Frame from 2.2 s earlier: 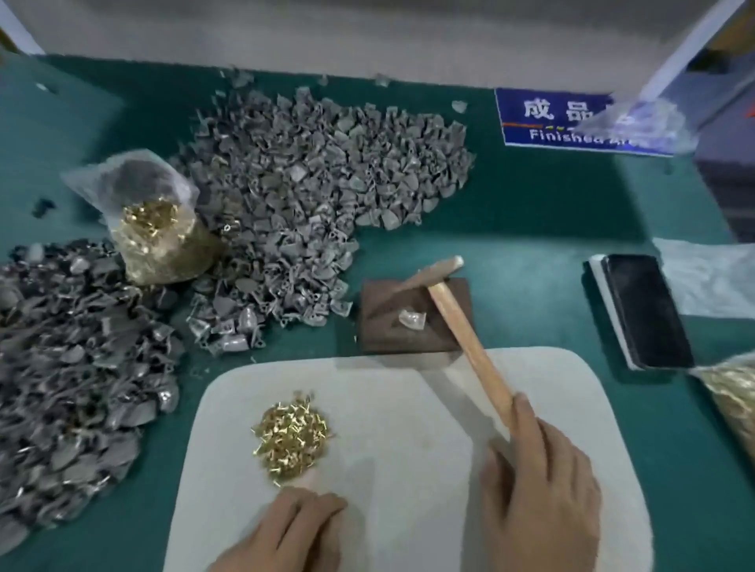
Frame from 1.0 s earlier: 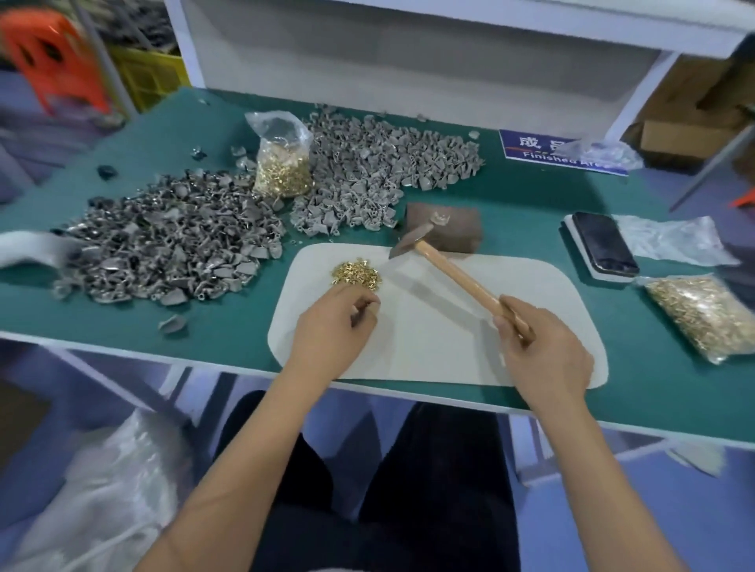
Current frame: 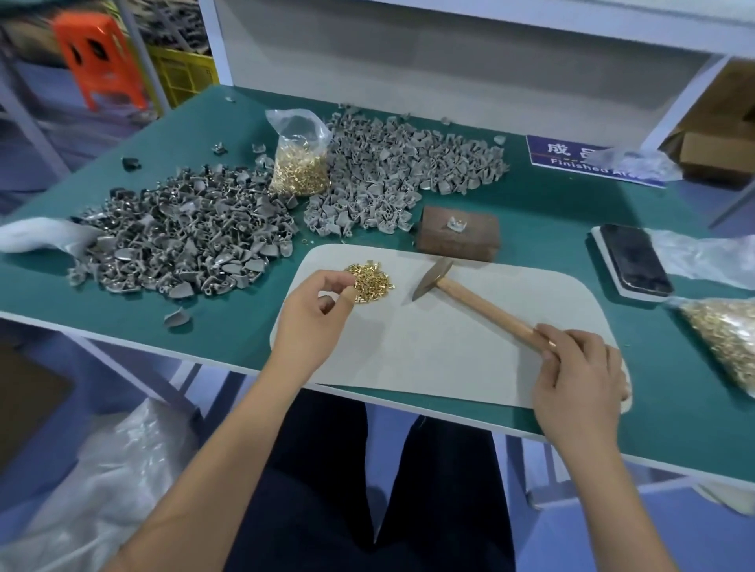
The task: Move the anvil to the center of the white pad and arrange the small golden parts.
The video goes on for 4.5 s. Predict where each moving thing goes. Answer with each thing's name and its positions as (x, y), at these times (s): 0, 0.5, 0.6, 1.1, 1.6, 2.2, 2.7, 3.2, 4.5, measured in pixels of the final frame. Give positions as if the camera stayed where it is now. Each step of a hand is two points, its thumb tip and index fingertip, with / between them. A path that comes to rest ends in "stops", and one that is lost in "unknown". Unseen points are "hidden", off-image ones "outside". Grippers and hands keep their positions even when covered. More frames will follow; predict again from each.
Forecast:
wooden-handled hammer: (498, 315) (504, 307) (487, 292) stops
brown anvil block: (458, 235) (458, 235) (458, 235) (458, 235) (458, 235) (453, 229) (460, 234) (451, 256) (445, 290)
small gray part: (457, 224) (457, 224) (454, 226) (455, 222) (264, 212) hidden hidden hidden hidden
left hand: (349, 288)/(354, 283) (456, 225)/(456, 200) (450, 229)/(449, 205) (455, 215)/(456, 213) (269, 206)/(264, 205) (406, 281)/(405, 261) (460, 306)/(455, 306) (387, 302)/(366, 263) (351, 301)/(337, 304)
right hand: (555, 365)/(543, 334) (530, 349)/(533, 332) (525, 314)/(523, 300) (467, 221)/(457, 212) (408, 227)/(405, 225) (418, 238)/(452, 218) (443, 250)/(481, 213) (440, 280)/(469, 234) (439, 296)/(465, 261)

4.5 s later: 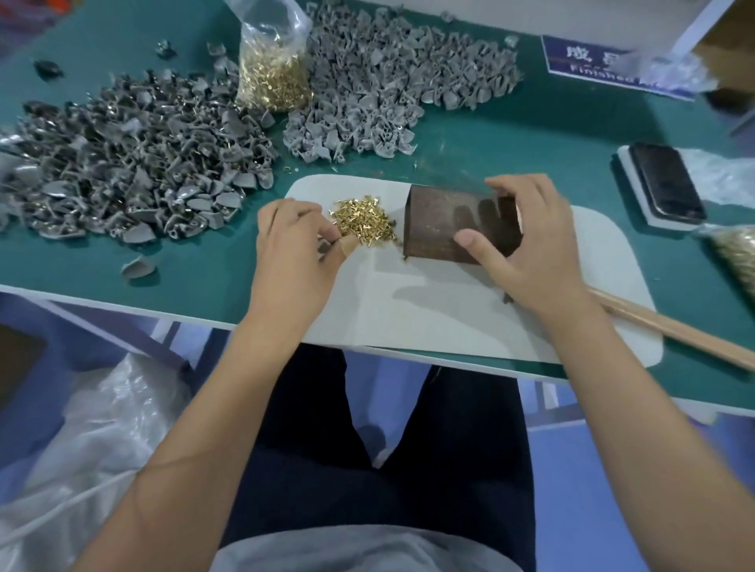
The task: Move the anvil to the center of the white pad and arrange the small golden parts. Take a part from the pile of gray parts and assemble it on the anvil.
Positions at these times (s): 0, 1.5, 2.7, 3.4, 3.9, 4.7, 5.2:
wooden-handled hammer: (623, 309) (623, 309) (640, 334) (576, 226) stops
brown anvil block: (462, 225) (467, 223) (480, 248) stops
pile of light gray parts: (389, 77) (389, 77) (389, 77) (389, 77) (389, 77) (396, 77) (396, 99)
left hand: (352, 241)/(335, 245) (394, 260)/(394, 251) (403, 261)/(410, 254) (399, 220)/(410, 208) (410, 155)/(414, 141) (465, 67)/(444, 42) (446, 35)/(433, 34)
right hand: (460, 231)/(488, 189) (415, 230)/(474, 225) (564, 321)/(570, 296) (538, 219)/(532, 205) (419, 158)/(418, 152) (474, 138)/(477, 134) (493, 44)/(489, 46)

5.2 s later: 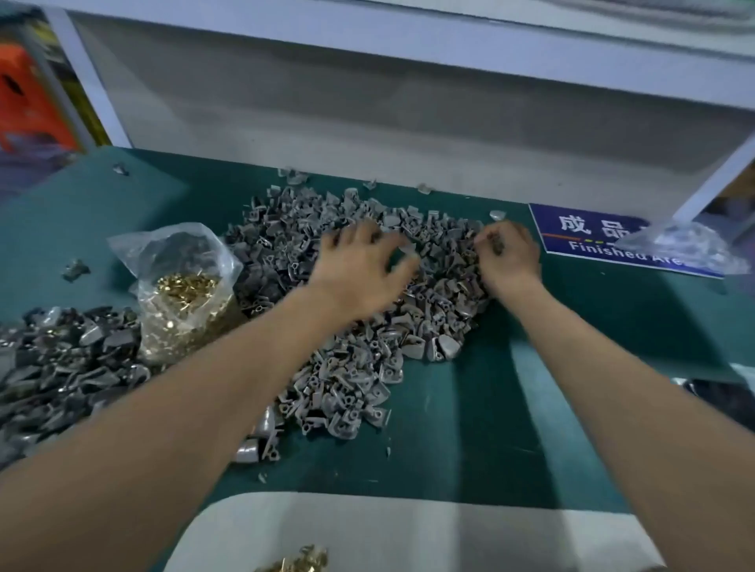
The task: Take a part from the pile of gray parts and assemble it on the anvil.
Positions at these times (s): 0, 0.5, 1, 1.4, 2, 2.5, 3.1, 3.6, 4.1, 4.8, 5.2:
small gray part: hidden hidden hidden hidden hidden (389, 528) outside outside outside outside outside
pile of light gray parts: (366, 301) (356, 317) (372, 321) (391, 364) (418, 382) (391, 388) stops
left hand: (420, 255)/(405, 238) (369, 216)/(354, 209) (403, 254)/(401, 246) (415, 293)/(412, 282) (431, 328)/(436, 288) (392, 545)/(402, 499) outside outside outside outside outside
right hand: (478, 241)/(474, 243) (463, 215)/(457, 218) (436, 241)/(434, 249) (454, 281)/(452, 286) (501, 308)/(498, 319) outside outside outside outside outside outside

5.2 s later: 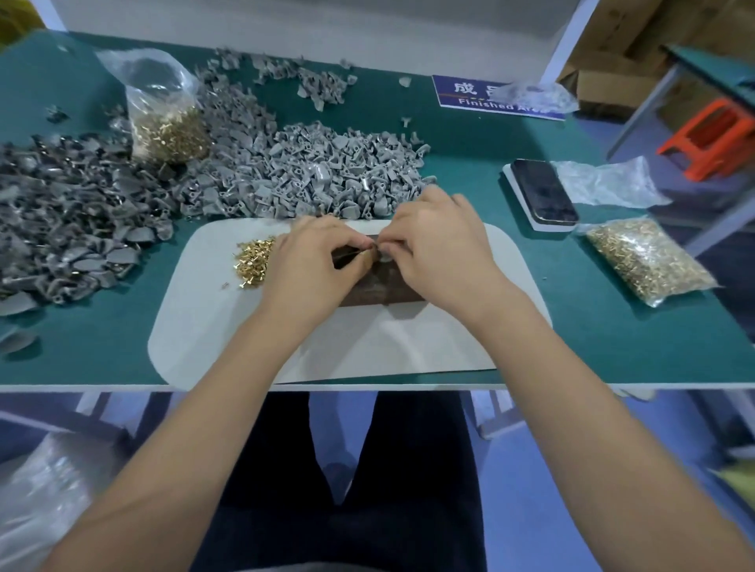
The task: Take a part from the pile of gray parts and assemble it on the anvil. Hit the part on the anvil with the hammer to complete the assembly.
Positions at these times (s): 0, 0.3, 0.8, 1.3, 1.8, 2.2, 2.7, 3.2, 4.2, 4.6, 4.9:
wooden-handled hammer: hidden hidden hidden (489, 285) (456, 258) (444, 258) (458, 253) (492, 261) (500, 325) stops
small gray part: (376, 249) (378, 252) (381, 254) (385, 253) (387, 254) (386, 253) (386, 252) (384, 252) (333, 213) (114, 241) (48, 257)
left hand: (373, 249)/(373, 243) (374, 251)/(373, 249) (374, 249)/(373, 246) (375, 246)/(374, 244) (377, 244)/(374, 243) (374, 245)/(373, 244) (376, 242)/(371, 243) (375, 242)/(371, 241) (317, 212)/(327, 230) (104, 244)/(109, 259) (33, 267)/(36, 265)
right hand: (379, 232)/(380, 243) (381, 242)/(377, 251) (383, 243)/(377, 249) (487, 287)/(497, 283) (461, 259)/(441, 258) (455, 259)/(434, 251) (467, 256)/(449, 251) (496, 265)/(491, 240) (351, 221)/(341, 209) (129, 250)/(125, 243) (65, 256)/(53, 245)

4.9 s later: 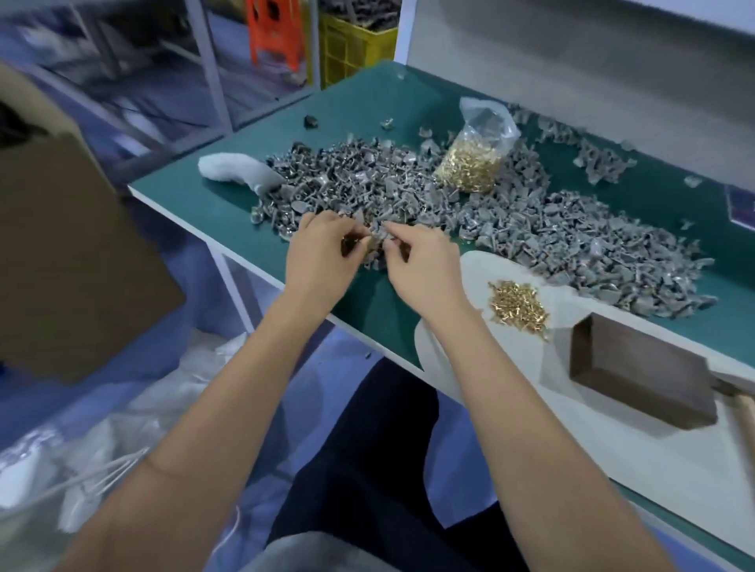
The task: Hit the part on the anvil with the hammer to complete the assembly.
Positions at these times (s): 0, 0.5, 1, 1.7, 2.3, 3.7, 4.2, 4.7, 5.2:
small gray part: hidden hidden hidden hidden (578, 279) (642, 353) (643, 354) (637, 345) (642, 350)
left hand: (370, 237)/(366, 235) (438, 263)/(442, 257) (482, 304)/(478, 308) (544, 305)/(542, 313) (576, 272)/(572, 270) (642, 336)/(641, 334) (642, 345)/(640, 341) (630, 343)/(633, 343) (635, 344)/(643, 342)
right hand: (392, 238)/(383, 226) (522, 275)/(516, 269) (562, 311)/(555, 313) (572, 313)/(572, 299) (641, 296)/(630, 294) (672, 354)/(666, 356) (657, 348)/(651, 349) (653, 335)/(643, 338) (652, 345)/(637, 348)

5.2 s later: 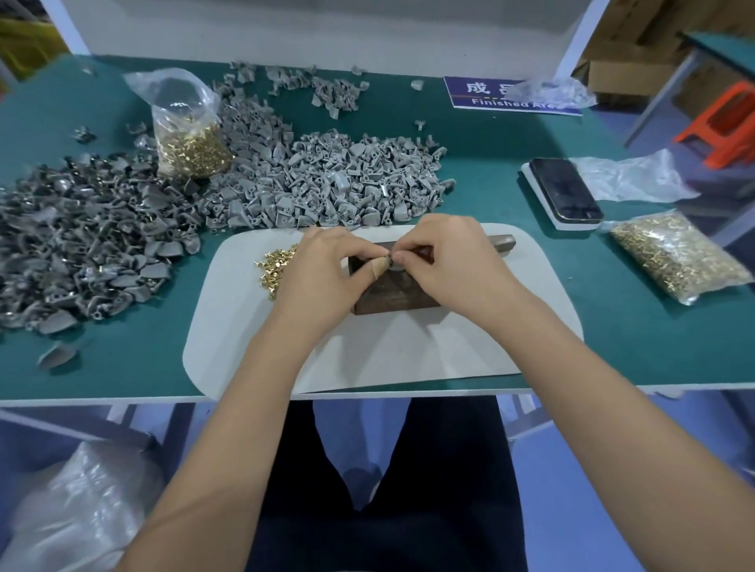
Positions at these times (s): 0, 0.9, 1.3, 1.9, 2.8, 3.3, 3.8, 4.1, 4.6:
wooden-handled hammer: (504, 245) (580, 315) (469, 275) (473, 271) (518, 262) (520, 257) (523, 268) (506, 261) (486, 249)
small gray part: (393, 259) (398, 267) (400, 267) (402, 267) (401, 269) (400, 267) (395, 260) (316, 263) (192, 263)
left hand: (385, 257)/(391, 252) (385, 263)/(388, 262) (390, 266)/(389, 261) (391, 266)/(390, 261) (390, 267)/(392, 263) (389, 266)/(390, 263) (381, 260)/(382, 258) (302, 269)/(302, 262) (177, 268)/(180, 268)
right hand: (397, 251)/(391, 260) (535, 270)/(533, 270) (466, 268)/(445, 261) (475, 259)/(457, 276) (523, 280)/(522, 288) (528, 271)/(523, 254) (550, 323)/(556, 302) (511, 301)/(518, 278) (483, 286)/(507, 272)

